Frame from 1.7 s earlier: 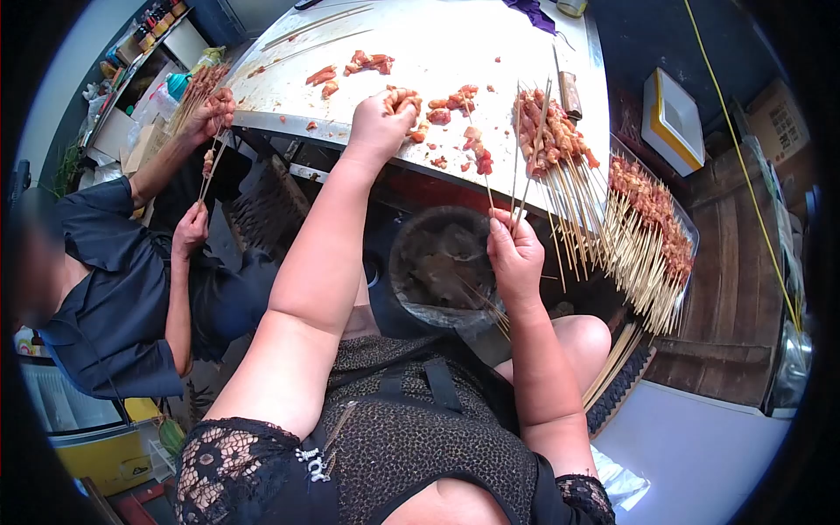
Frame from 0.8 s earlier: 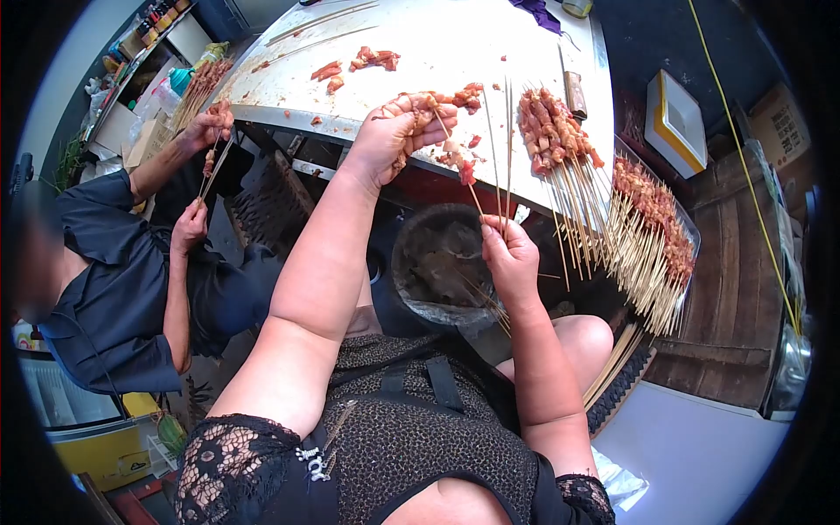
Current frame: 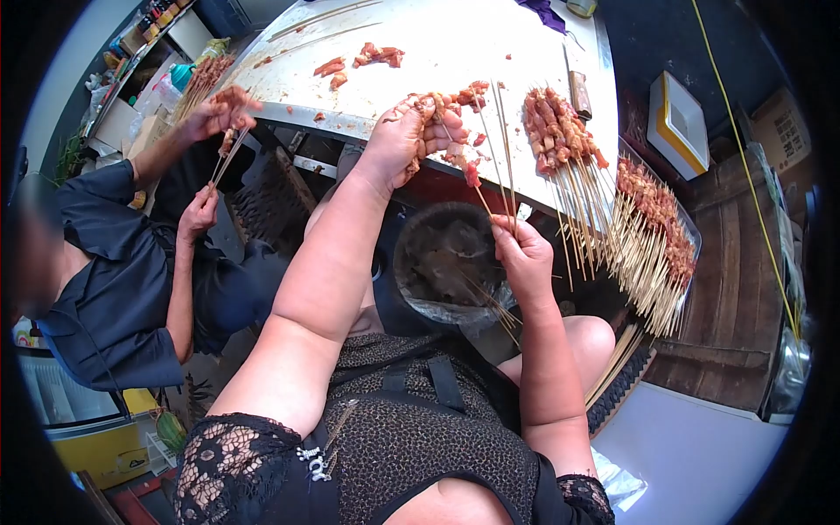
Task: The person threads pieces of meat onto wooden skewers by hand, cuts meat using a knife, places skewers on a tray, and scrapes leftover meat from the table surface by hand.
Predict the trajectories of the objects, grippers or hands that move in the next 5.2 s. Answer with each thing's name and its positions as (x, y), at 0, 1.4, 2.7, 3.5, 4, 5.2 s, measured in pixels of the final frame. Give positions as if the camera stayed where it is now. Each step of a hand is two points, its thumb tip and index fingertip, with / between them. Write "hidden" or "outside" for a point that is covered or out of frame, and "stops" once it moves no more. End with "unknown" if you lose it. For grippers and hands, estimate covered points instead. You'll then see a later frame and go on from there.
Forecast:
wooden skewer with meat: (467, 168) (479, 164) (468, 165) (451, 162) (444, 161) (512, 153)
bunch of bare wooden skewers: (504, 160) (521, 159) (508, 159) (501, 160) (466, 158) (553, 160)
left hand: (425, 102)/(448, 107) (438, 116)/(453, 106) (428, 106)/(447, 107) (421, 107)/(436, 109) (417, 96)/(441, 105) (475, 140)/(468, 132)
right hand: (498, 229)/(494, 219) (507, 226)/(503, 215) (498, 227)/(493, 218) (473, 226)/(467, 217) (472, 217)/(468, 206) (516, 222)/(514, 205)

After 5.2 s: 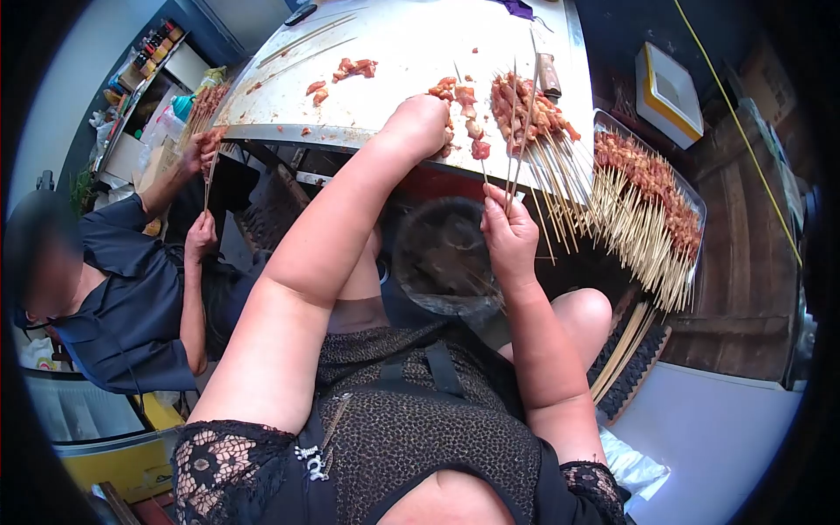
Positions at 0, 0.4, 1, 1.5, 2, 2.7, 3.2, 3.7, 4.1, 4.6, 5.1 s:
wooden skewer with meat: (476, 138) (452, 154) (450, 156) (452, 157) (458, 154) (537, 92) hidden hidden hidden hidden hidden
bunch of bare wooden skewers: (517, 138) (496, 146) (488, 149) (488, 150) (497, 146) (596, 73) (549, 64) (478, 136) (475, 143) (456, 149) (476, 149)
handful of raw meat pieces: hidden (389, 105) (398, 107) (398, 108) (410, 115) (392, 113) hidden hidden hidden hidden hidden
handful of raw meat pieces: hidden hidden hidden hidden hidden hidden (406, 118) (403, 117) (391, 108) (386, 123) (385, 126)
left hand: (443, 132)/(437, 126) (385, 85)/(385, 70) (394, 90)/(396, 77) (392, 92)/(396, 82) (405, 97)/(418, 91) (389, 86)/(410, 83) (372, 87)/(376, 80) (403, 125)/(403, 126) (398, 103)/(395, 114) (384, 99)/(399, 101) (379, 99)/(400, 97)
right hand: (489, 203)/(486, 188) (478, 216)/(473, 202) (479, 217)/(473, 205) (480, 215)/(475, 204) (480, 214)/(476, 201) (552, 178)/(554, 152) (532, 156)/(519, 148) (474, 199)/(464, 199) (478, 206)/(469, 211) (471, 211)/(462, 222) (469, 214)/(465, 209)

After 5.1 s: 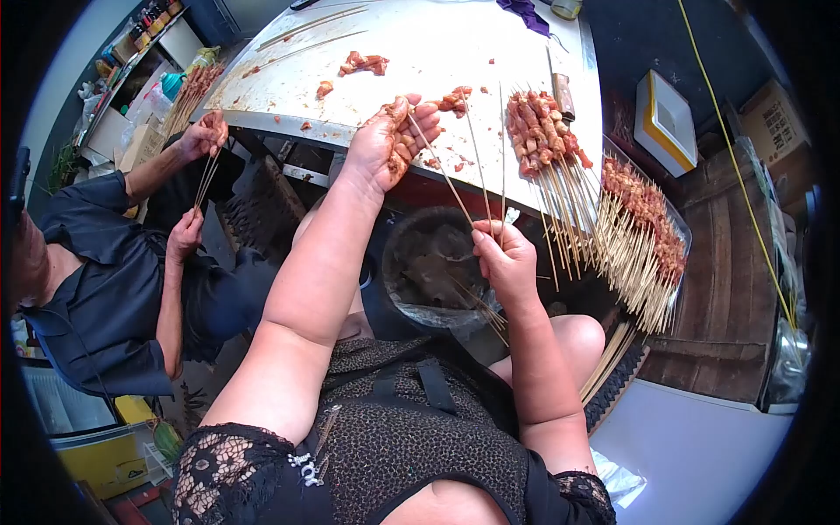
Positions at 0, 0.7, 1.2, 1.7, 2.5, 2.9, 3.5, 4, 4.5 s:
bunch of bare wooden skewers: (492, 168) (488, 165) (488, 160) (478, 160) (483, 153) (495, 152) (492, 158) (482, 200) (472, 162)
handful of raw meat pieces: (399, 131) (407, 137) (401, 143) (407, 140) (416, 141) (419, 128) (412, 130) (407, 136) (419, 132)
left hand: (397, 102)/(418, 102) (405, 111)/(424, 110) (405, 110)/(429, 107) (403, 114)/(412, 121) (414, 119)/(424, 125) (414, 108)/(434, 100) (408, 107)/(431, 102) (407, 114)/(418, 116) (412, 113)/(423, 119)
right hand: (478, 234)/(474, 228) (476, 229)/(472, 224) (473, 229)/(468, 223) (466, 228)/(463, 222) (457, 219)/(451, 212) (473, 222)/(468, 213) (483, 226)/(478, 218) (471, 229)/(467, 220) (462, 225)/(456, 215)

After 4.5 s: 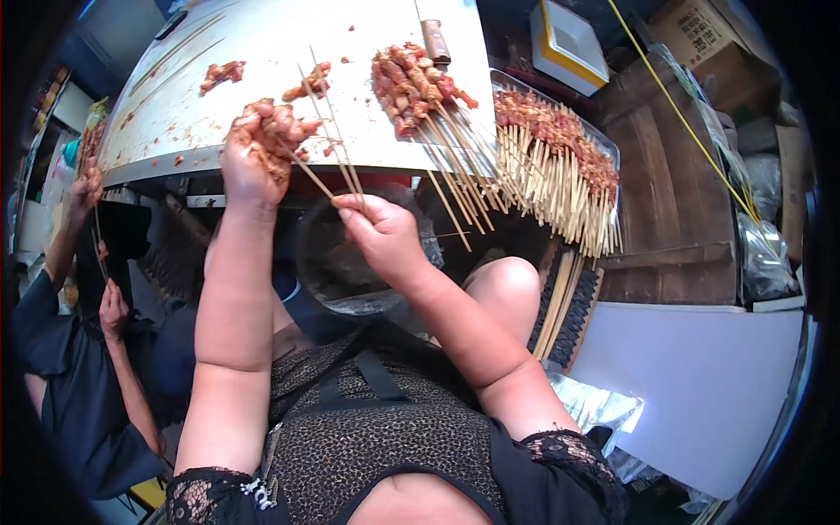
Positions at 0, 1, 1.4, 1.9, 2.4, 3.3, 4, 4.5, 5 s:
wooden skewer with meat: (299, 163) (354, 124) (346, 140) (337, 143) (332, 155) (337, 162) (329, 157) (322, 157) (322, 148)
bunch of bare wooden skewers: (337, 142) (404, 107) (389, 122) (385, 120) (373, 134) (372, 139) (369, 132) (367, 132) (370, 122)
handful of raw meat pieces: (268, 131) (283, 94) (266, 99) (268, 127) (279, 130) (285, 130) (281, 132) (281, 140) (294, 138)
left hand: (256, 114)/(267, 117) (286, 104)/(279, 99) (261, 78)/(285, 89) (259, 92)/(284, 89) (271, 96)/(290, 88) (275, 101)/(299, 92) (271, 105)/(295, 95) (273, 107)/(285, 116) (282, 110)/(314, 96)
right hand: (344, 212)/(336, 203) (381, 187)/(372, 175) (383, 200)/(374, 190) (376, 205)/(367, 194) (375, 213)/(369, 205) (383, 213)/(376, 205) (369, 212)/(360, 204) (356, 209)/(348, 201) (358, 196)/(346, 190)

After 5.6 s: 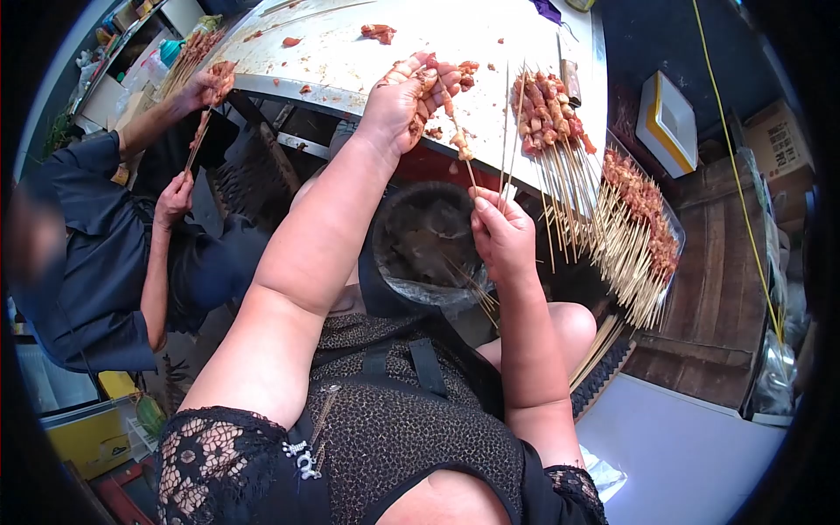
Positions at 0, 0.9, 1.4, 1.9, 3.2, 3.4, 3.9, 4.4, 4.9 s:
bunch of bare wooden skewers: (511, 138) (504, 134) (500, 128) (511, 126) (496, 133) (495, 134) (491, 136) (487, 139) (492, 124)
handful of raw meat pieces: (424, 94) (420, 99) (425, 109) (453, 123) hidden hidden hidden hidden hidden
raw meat chunk: hidden hidden hidden (418, 88) (409, 62) (400, 60) (412, 70) (422, 77) (412, 69)
left hand: (427, 68)/(431, 56) (424, 75)/(444, 76) (428, 81)/(443, 82) (455, 98)/(478, 105) (408, 61)/(426, 64) (399, 59)/(417, 60) (415, 71)/(431, 76) (422, 79)/(438, 84) (413, 64)/(428, 63)

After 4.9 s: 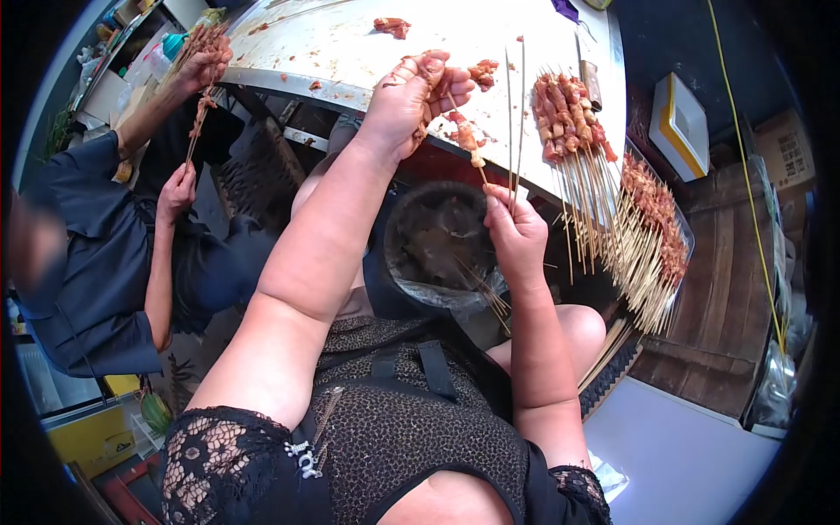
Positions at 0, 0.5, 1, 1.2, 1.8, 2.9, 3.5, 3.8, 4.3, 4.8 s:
wooden skewer with meat: (467, 139) (469, 142) (474, 130) (461, 127) (483, 120) hidden hidden hidden hidden hidden
bunch of bare wooden skewers: (514, 129) (513, 130) (525, 123) (505, 136) (550, 139) (557, 182) (517, 145) (507, 151) stops
raw meat chunk: (432, 68) (435, 72) (454, 81) (441, 74) (472, 70) hidden hidden hidden hidden hidden
small clump of raw meat: (484, 74) (484, 74) (484, 74) (484, 74) hidden (488, 48) (440, 73) (435, 86) (424, 86) (418, 88)
left hand: (434, 63)/(449, 62) (429, 68)/(453, 70) (448, 79)/(472, 80) (440, 71)/(462, 72) (442, 64)/(491, 77) (491, 66)/(502, 65) (439, 73)/(451, 59) (428, 99)/(437, 92) (416, 87)/(425, 86) (414, 97)/(411, 91)
right hand: (491, 202)/(486, 189) (494, 203)/(491, 192) (495, 190)/(489, 178) (491, 200)/(488, 184) (505, 203)/(500, 185) (519, 208)/(512, 186) (499, 217)/(493, 203) (489, 216)/(481, 203) (492, 223)/(483, 210) (494, 224)/(486, 213)

